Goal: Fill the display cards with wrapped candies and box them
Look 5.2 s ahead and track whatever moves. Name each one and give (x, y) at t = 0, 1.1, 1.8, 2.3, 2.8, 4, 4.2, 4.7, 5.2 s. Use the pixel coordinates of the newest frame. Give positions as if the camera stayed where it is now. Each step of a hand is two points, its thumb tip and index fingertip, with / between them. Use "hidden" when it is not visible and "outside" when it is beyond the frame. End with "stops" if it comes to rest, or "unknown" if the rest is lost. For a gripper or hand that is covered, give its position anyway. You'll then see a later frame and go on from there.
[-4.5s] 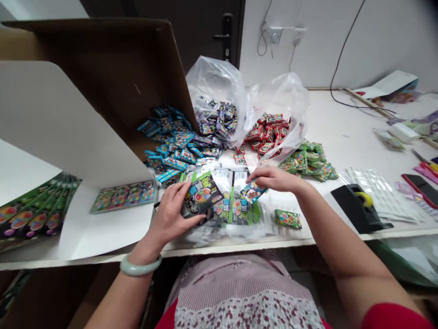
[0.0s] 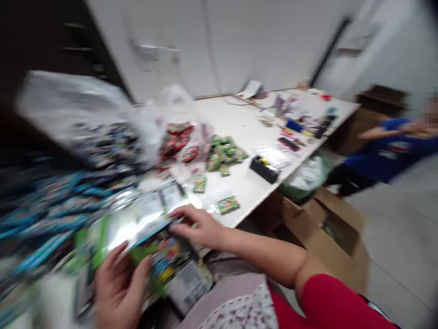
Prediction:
black and green printed candy box: (174, 270) (182, 279) (181, 281) (183, 282) (181, 279) (186, 272) (185, 272) (181, 278) outside
right hand: (168, 236)/(167, 220) (150, 246)/(159, 240) (157, 241)/(161, 244) (170, 244)/(168, 245) (188, 212)/(183, 214) (157, 238)/(169, 234) (157, 237)/(167, 233) (148, 247)/(155, 247) (158, 255)/(164, 254)

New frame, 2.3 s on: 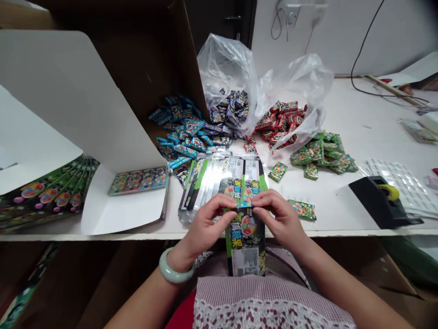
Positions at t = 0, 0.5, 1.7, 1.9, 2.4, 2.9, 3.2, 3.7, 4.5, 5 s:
black and green printed candy box: (246, 239) (239, 234) (249, 233) (248, 233) (248, 236) (144, 180) (138, 178) (134, 176) stops
white sheet of oval stickers: (298, 198) (298, 198) (298, 198) (298, 198) (298, 198) hidden hidden hidden (297, 194) (294, 179)
green candy packet: (302, 209) (302, 209) (302, 209) (302, 209) (302, 209) (302, 209) hidden hidden (304, 205) (339, 207)
left hand: (235, 213)/(236, 208) (231, 203)/(232, 200) (243, 203)/(242, 203) (248, 203)/(241, 201) (222, 236)/(226, 216) (138, 185)/(143, 173) (161, 182)/(155, 168) (226, 191)/(219, 173) (287, 183)/(288, 175) (290, 167)/(280, 155)
right hand: (258, 208)/(256, 207) (272, 189)/(266, 188) (250, 196)/(256, 198) (249, 194)/(254, 196) (244, 199)/(244, 201) (240, 207)/(240, 208) (255, 190)/(252, 192) (270, 176)/(267, 166) (307, 208)/(309, 197) (314, 179)/(317, 168)

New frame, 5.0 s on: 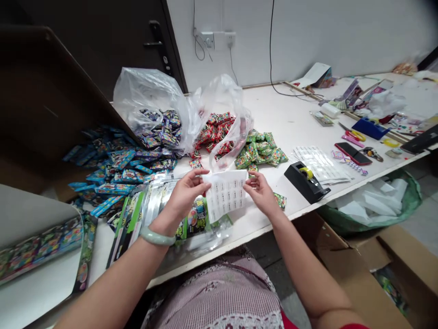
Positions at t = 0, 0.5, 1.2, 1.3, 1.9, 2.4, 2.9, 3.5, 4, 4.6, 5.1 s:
white sheet of oval stickers: (226, 194) (210, 204) (206, 217) (206, 222) (204, 232) (206, 235) (207, 231) (214, 236) (243, 204) (241, 201) (240, 199)
green candy packet: (280, 201) (280, 201) (280, 201) (280, 201) (280, 201) (280, 201) (280, 201) (280, 201) (275, 198) (252, 202) (248, 207)
left hand: (213, 186)/(208, 174) (194, 197)/(194, 190) (185, 210)/(187, 211) (186, 213)/(187, 213) (184, 222)/(185, 219) (189, 225)/(187, 228) (188, 221)/(188, 221) (187, 217)/(188, 223) (232, 191)/(230, 192) unknown
right hand: (244, 187)/(248, 174) (231, 190)/(230, 187) (227, 205)/(229, 204) (226, 204)/(228, 205) (217, 221)/(223, 218) (219, 220)/(225, 223) (217, 219)/(224, 220) (223, 216)/(232, 217) (272, 201)/(271, 192) (254, 209)/(253, 197) (241, 212)/(241, 201)

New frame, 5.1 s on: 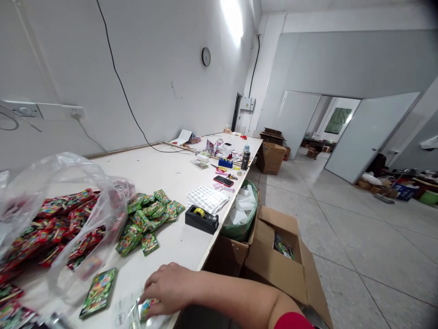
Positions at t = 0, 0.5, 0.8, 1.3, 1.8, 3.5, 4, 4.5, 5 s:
right hand: (138, 328)/(136, 311) outside outside outside unknown

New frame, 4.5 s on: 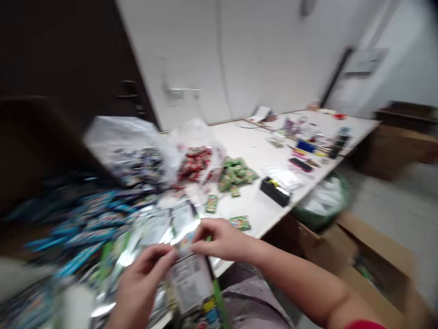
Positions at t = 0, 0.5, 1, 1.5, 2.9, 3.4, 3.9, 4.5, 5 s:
black and green printed candy box: (195, 291) (190, 307) (194, 302) (189, 294) hidden (194, 309) (196, 308) (166, 294) (155, 256)
left hand: (172, 258)/(169, 263) (167, 278)/(173, 278) (171, 272)/(173, 268) (170, 267)/(168, 264) unknown
right hand: (186, 256)/(193, 248) (193, 261)/(192, 263) (219, 204)/(217, 204) (226, 204)/(224, 203) (235, 209)/(235, 208) (184, 260)/(191, 258) (182, 259)/(188, 257) (216, 274)/(222, 270) unknown

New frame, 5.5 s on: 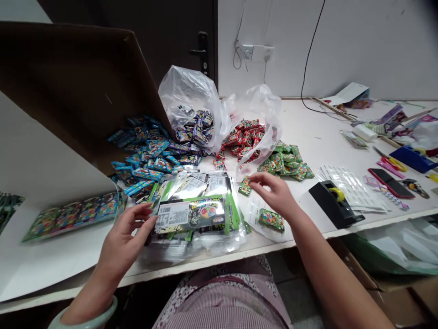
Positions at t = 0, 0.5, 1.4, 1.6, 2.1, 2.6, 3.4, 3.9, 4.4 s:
black and green printed candy box: (190, 216) (197, 219) (182, 224) (195, 220) (194, 218) (194, 227) (196, 227) (184, 213) (170, 204)
green candy packet: (245, 186) (251, 181) (219, 224) (249, 203) (238, 219) (236, 221) (232, 223) hidden hidden
left hand: (156, 218)/(151, 206) (183, 214)/(184, 205) (219, 240)/(219, 210) (207, 245)/(209, 201) (196, 240)/(200, 198) (198, 254)/(202, 205) (202, 253)/(201, 204) (187, 235)/(181, 193) (173, 222)/(165, 183)
right hand: (249, 190)/(249, 190) (255, 174)/(261, 175) (219, 247)/(218, 205) (245, 222)/(247, 193) (244, 242)/(231, 204) (241, 236)/(224, 208) (236, 243)/(222, 212) (208, 209)/(206, 202) (219, 166)/(221, 164)

